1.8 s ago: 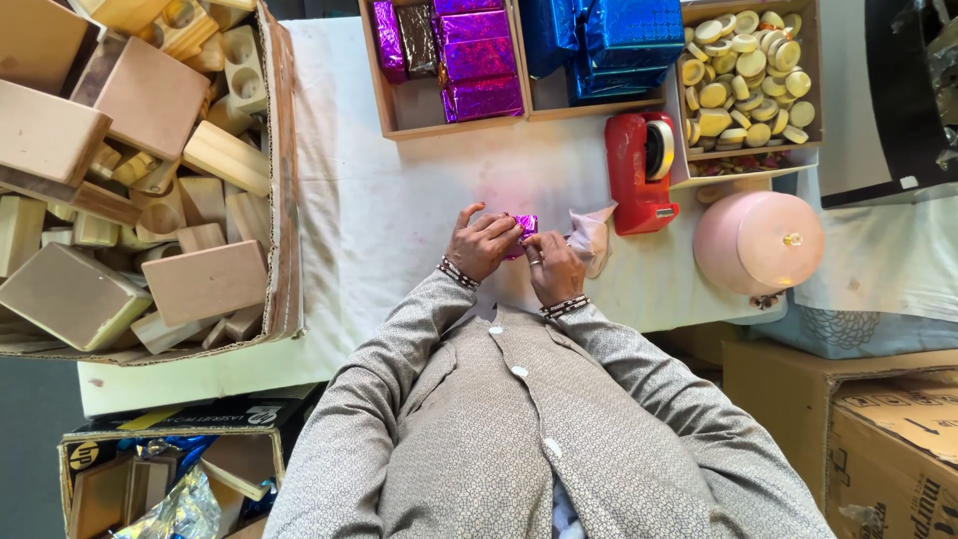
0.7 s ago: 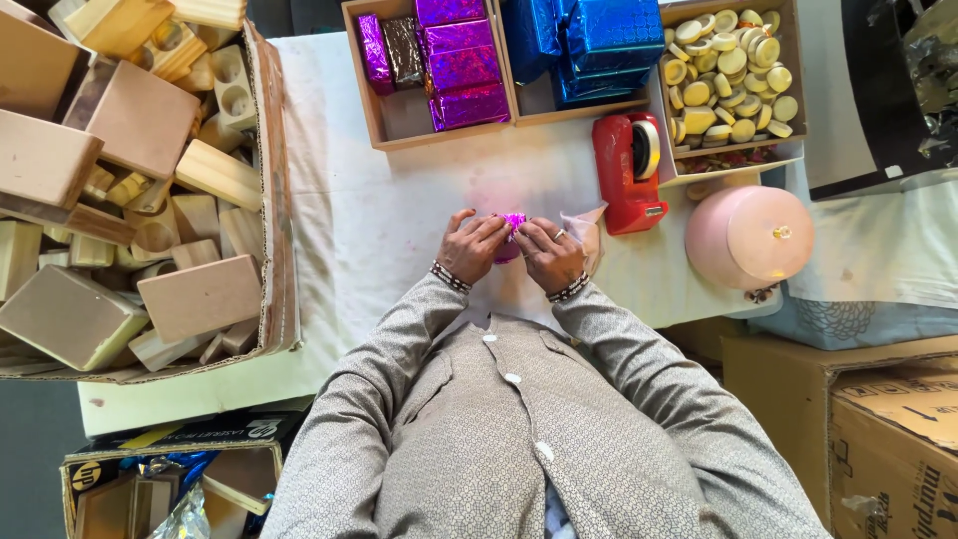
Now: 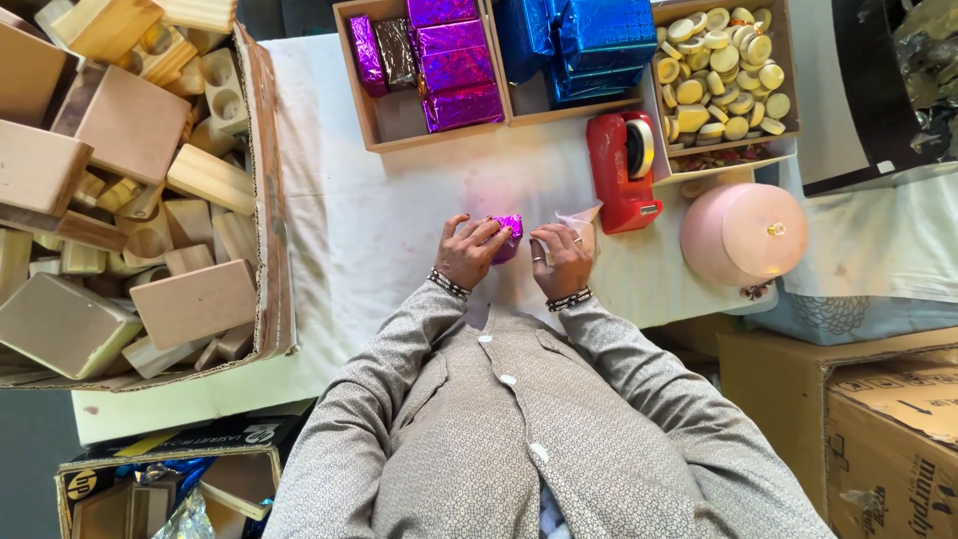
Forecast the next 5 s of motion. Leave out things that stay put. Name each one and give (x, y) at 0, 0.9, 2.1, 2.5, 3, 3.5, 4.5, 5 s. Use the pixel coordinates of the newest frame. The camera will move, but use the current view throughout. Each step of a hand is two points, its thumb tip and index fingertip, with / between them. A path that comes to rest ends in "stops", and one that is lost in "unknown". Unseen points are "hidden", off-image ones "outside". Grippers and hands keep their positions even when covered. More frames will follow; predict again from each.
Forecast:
right hand: (533, 241)/(534, 233) (512, 240)/(513, 247) (570, 221)/(568, 226) (504, 246)/(520, 247) (510, 240)/(511, 227) (523, 258)/(529, 241) (649, 194)/(656, 191) (656, 188)/(660, 192)

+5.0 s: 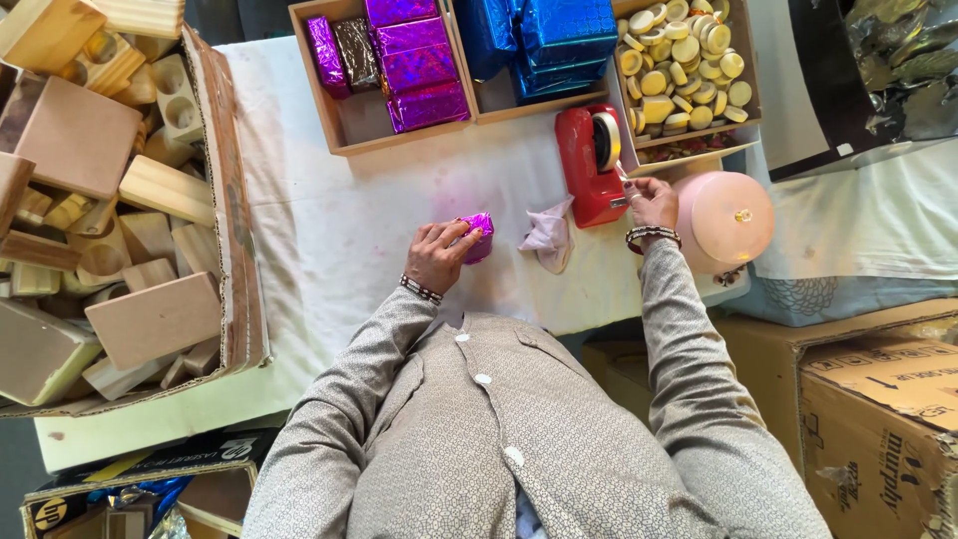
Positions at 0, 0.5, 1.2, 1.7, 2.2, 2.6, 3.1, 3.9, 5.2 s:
magenta foil-wrapped block: (477, 235) (477, 236) (478, 236) (477, 235) (482, 235) (484, 234) (482, 234) (459, 231) (480, 251)
left hand: (463, 247)/(478, 229) (463, 245)/(479, 228) (465, 244)/(479, 227) (461, 245)/(479, 228) (468, 249)/(485, 233) (473, 250)/(485, 235) (475, 247)/(480, 234) (437, 227)/(430, 208) (479, 266)/(470, 237)
right hand: (626, 182)/(629, 185) (623, 209)/(640, 201) (627, 208)/(625, 214) (623, 208)/(622, 215) (558, 231)/(553, 231) (497, 234)/(500, 242) (492, 238)/(503, 242) (509, 251)/(508, 230) (482, 264)/(484, 232)

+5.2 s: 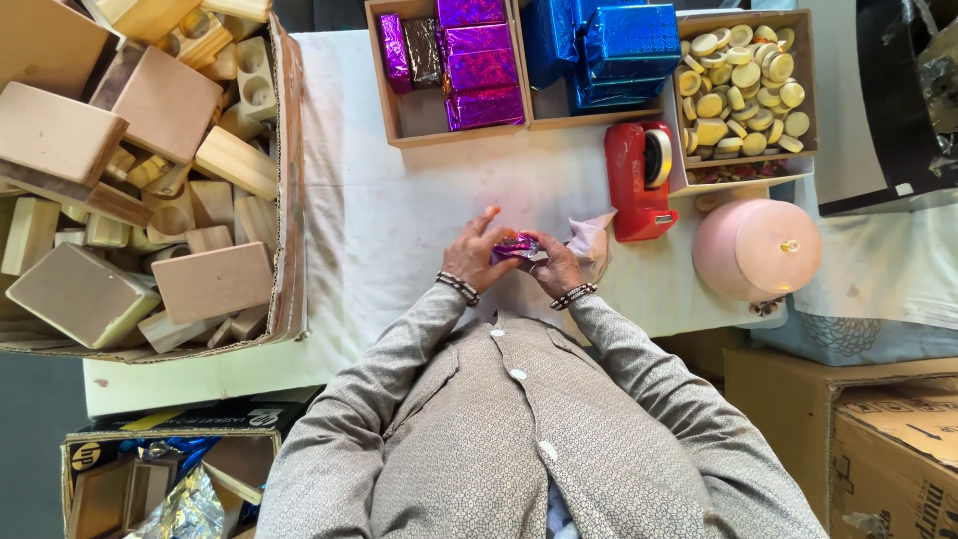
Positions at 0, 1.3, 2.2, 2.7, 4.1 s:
right hand: (516, 263)/(521, 232) (533, 269)/(535, 246) (521, 256)/(525, 249) stops

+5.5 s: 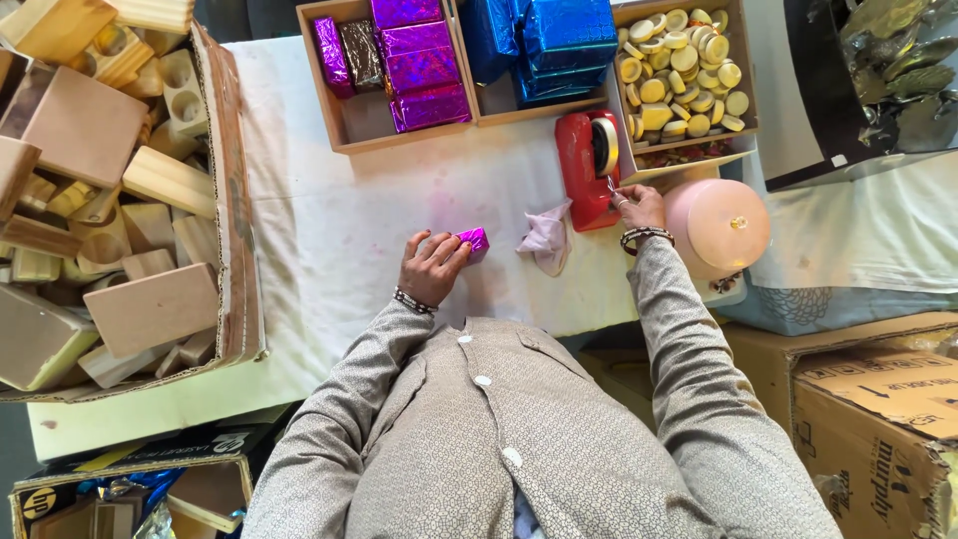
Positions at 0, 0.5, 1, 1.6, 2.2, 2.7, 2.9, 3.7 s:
right hand: (613, 196)/(618, 195) (622, 202)/(626, 198) (623, 213)/(630, 213) (622, 213)/(619, 215) (620, 229)/(618, 231) (495, 245)/(496, 251) (490, 246)/(493, 254) (488, 254)/(502, 265)

